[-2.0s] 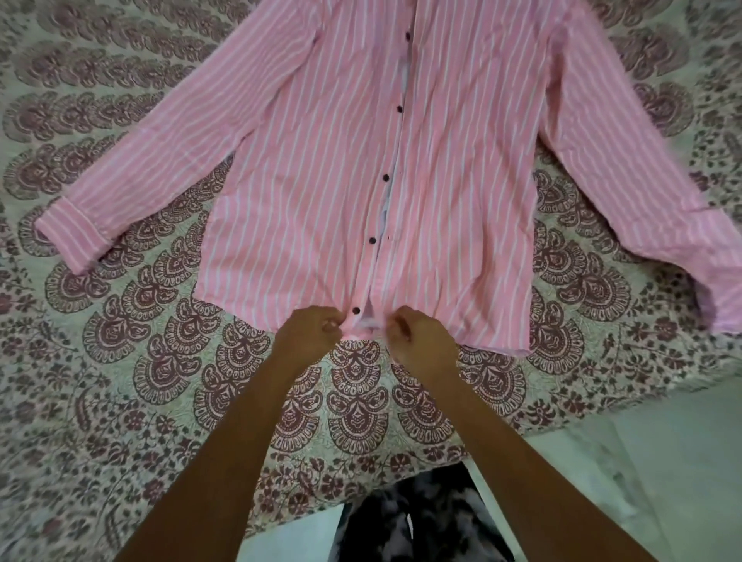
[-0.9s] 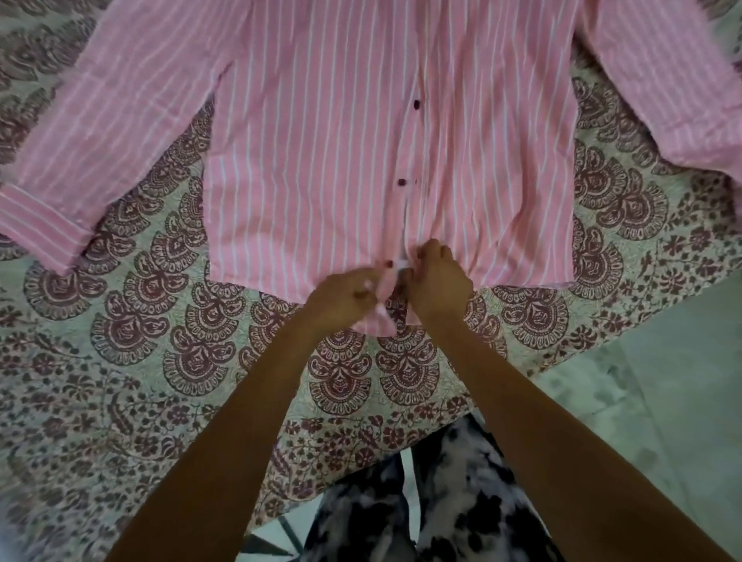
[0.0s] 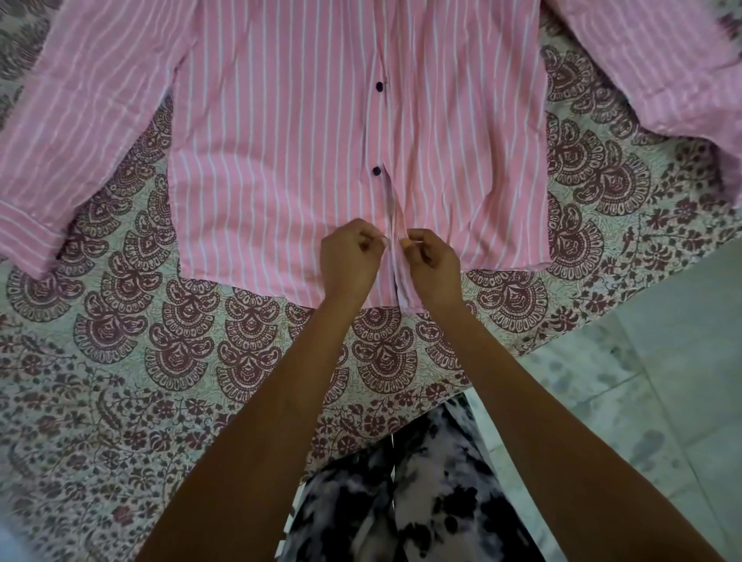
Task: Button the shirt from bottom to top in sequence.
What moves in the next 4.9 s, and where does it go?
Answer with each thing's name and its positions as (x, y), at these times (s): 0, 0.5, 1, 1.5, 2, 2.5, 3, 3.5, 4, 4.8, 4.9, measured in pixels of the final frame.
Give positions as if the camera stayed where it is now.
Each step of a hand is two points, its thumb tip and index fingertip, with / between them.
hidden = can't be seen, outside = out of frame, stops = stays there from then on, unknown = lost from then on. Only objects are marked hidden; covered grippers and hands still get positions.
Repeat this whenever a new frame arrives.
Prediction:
pink striped long-sleeve shirt: (379, 87) (381, 86) (380, 86) (381, 87) (378, 89) (378, 86) (379, 81) (378, 71) (380, 76) (382, 71) (384, 69)
left hand: (382, 239)/(379, 239) (383, 244)/(387, 243) (379, 241)/(388, 240) (389, 232)/(391, 232) (373, 229)/(376, 233) (362, 256)/(374, 237) (365, 175)/(375, 162) (371, 166)/(374, 166) (375, 171)/(379, 172) (375, 163)/(392, 155) (375, 165)/(392, 158)
right hand: (411, 243)/(403, 240) (396, 251)/(391, 244) (399, 244)/(391, 249) (388, 245)/(389, 238) (388, 247)/(386, 243) (404, 222)/(404, 220) (392, 161)/(392, 162) (394, 169)/(394, 165) (403, 173)/(401, 169) (404, 168)/(391, 165) (405, 168)/(395, 165)

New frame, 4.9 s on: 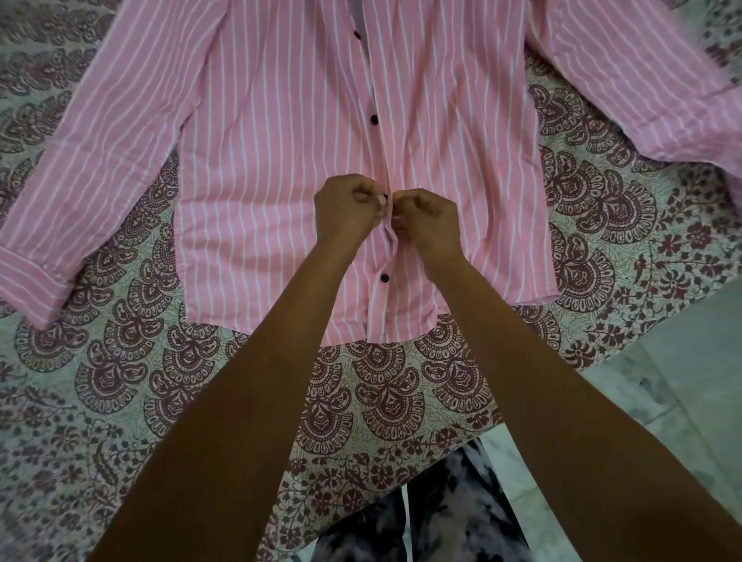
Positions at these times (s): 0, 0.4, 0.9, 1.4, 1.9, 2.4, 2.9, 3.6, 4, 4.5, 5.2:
pink striped long-sleeve shirt: (373, 116) (370, 113) (368, 116) (370, 115) (372, 116) (375, 117) (378, 116) (381, 112) (377, 108) (372, 102) (374, 95)
left hand: (370, 205)/(386, 198) (386, 194)/(385, 194) (375, 200)/(378, 200) (362, 189)/(363, 183) (363, 115)/(370, 112) (377, 120)/(367, 126) (360, 125)/(368, 126) (368, 118)/(374, 117) (366, 126)/(372, 121) (373, 114)/(374, 107) (357, 97)/(359, 106)
right hand: (400, 206)/(389, 205) (385, 198)/(388, 201) (387, 204)/(383, 210) (395, 186)/(395, 187) (366, 147)/(385, 120) (392, 125)/(383, 127) (384, 132)/(384, 127) (390, 139)/(382, 129) (386, 125)/(379, 121) (375, 113)/(378, 118) (382, 108)/(372, 105)

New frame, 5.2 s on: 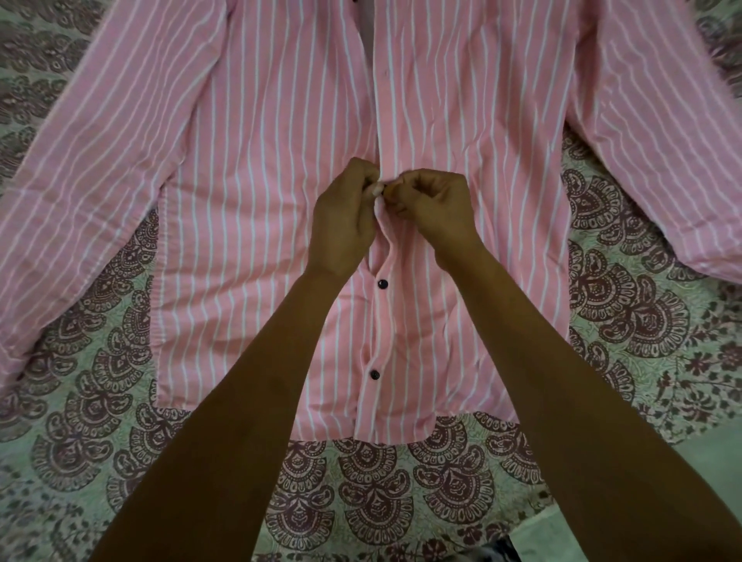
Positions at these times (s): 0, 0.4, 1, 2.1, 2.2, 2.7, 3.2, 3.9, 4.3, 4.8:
left hand: (366, 181)/(368, 188) (374, 175)/(357, 156) (367, 106)/(376, 88) (357, 112)/(362, 110) (355, 111)/(362, 114) (378, 90)/(386, 97) (385, 95)/(387, 99) (392, 79)/(396, 77) (385, 71)/(389, 78) (359, 2)/outside
right hand: (394, 193)/(382, 193) (403, 192)/(399, 193) (402, 101)/(410, 84) (401, 114)/(403, 112) (401, 114)/(402, 111) (399, 119)/(395, 117) (414, 100)/(400, 90) (399, 75)/(398, 84) (397, 83)/(393, 82) (412, 24)/(407, 23)

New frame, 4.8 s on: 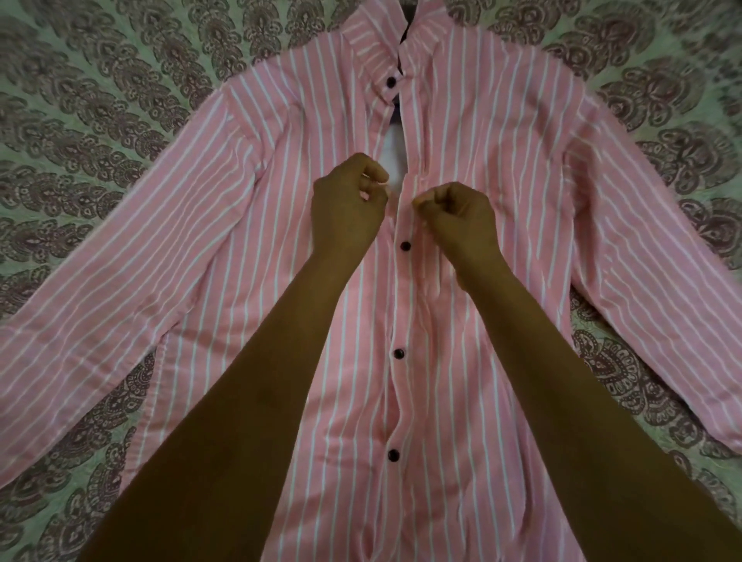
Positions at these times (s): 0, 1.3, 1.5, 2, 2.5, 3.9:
left hand: (375, 187)/(382, 180) (396, 132)/(405, 122) (389, 134)/(398, 128) (396, 140)/(407, 133) (395, 144)/(404, 143) (393, 135)/(399, 139)
right hand: (423, 205)/(419, 207) (416, 150)/(412, 141) (411, 152)/(406, 143) (418, 146)/(406, 138) (414, 148)/(411, 147) (413, 166)/(404, 158)

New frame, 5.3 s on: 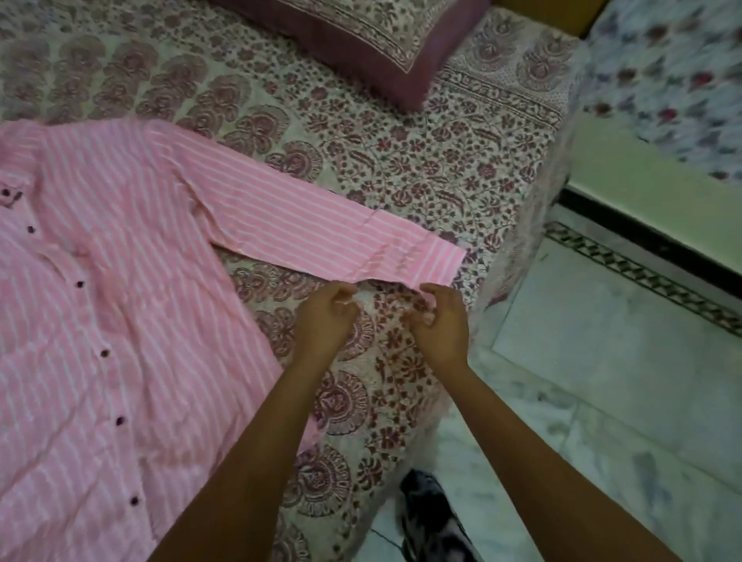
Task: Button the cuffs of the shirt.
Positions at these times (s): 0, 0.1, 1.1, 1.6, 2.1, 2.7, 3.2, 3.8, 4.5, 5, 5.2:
left hand: (354, 305)/(358, 293) (388, 301)/(386, 297) (387, 316)/(380, 308) (393, 298)/(389, 295) (371, 299)/(361, 286) (379, 283)/(377, 272) (379, 295)/(382, 281) (384, 309)/(370, 297) (371, 319)/(356, 313) (383, 314)/(391, 315) (347, 274)/(371, 285)
right hand: (414, 310)/(422, 288) (417, 306)/(432, 280) (430, 281)/(442, 276) (404, 285)/(402, 310) (429, 258)/(408, 271) (395, 287)/(400, 275) (398, 295)/(406, 290) (391, 309)/(394, 297) (377, 314)/(370, 321) (403, 316)/(400, 294) (420, 310)/(409, 279)

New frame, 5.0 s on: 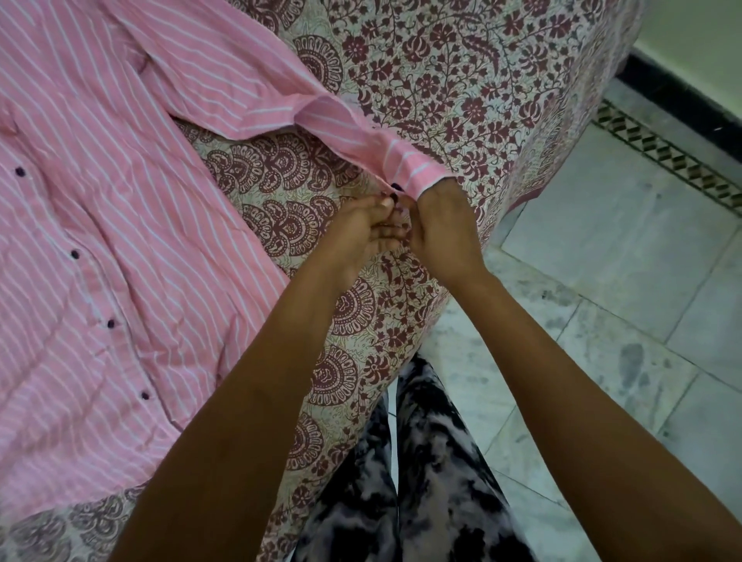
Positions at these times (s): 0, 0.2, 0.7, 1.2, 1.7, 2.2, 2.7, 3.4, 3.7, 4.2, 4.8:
pink striped long-sleeve shirt: (74, 248) (74, 248) (66, 250) (66, 250) (66, 250) (66, 250) (85, 236) (95, 230) (103, 223) (100, 224) (90, 233)
left hand: (394, 206)/(404, 206) (349, 152)/(379, 169) (357, 223)/(367, 219) (209, 407)/(196, 381) outside outside outside outside outside outside outside
right hand: (418, 207)/(415, 180) (439, 201)/(428, 159) (433, 255)/(432, 228) (319, 365)/(296, 305) outside outside outside outside outside/(3, 517) outside outside

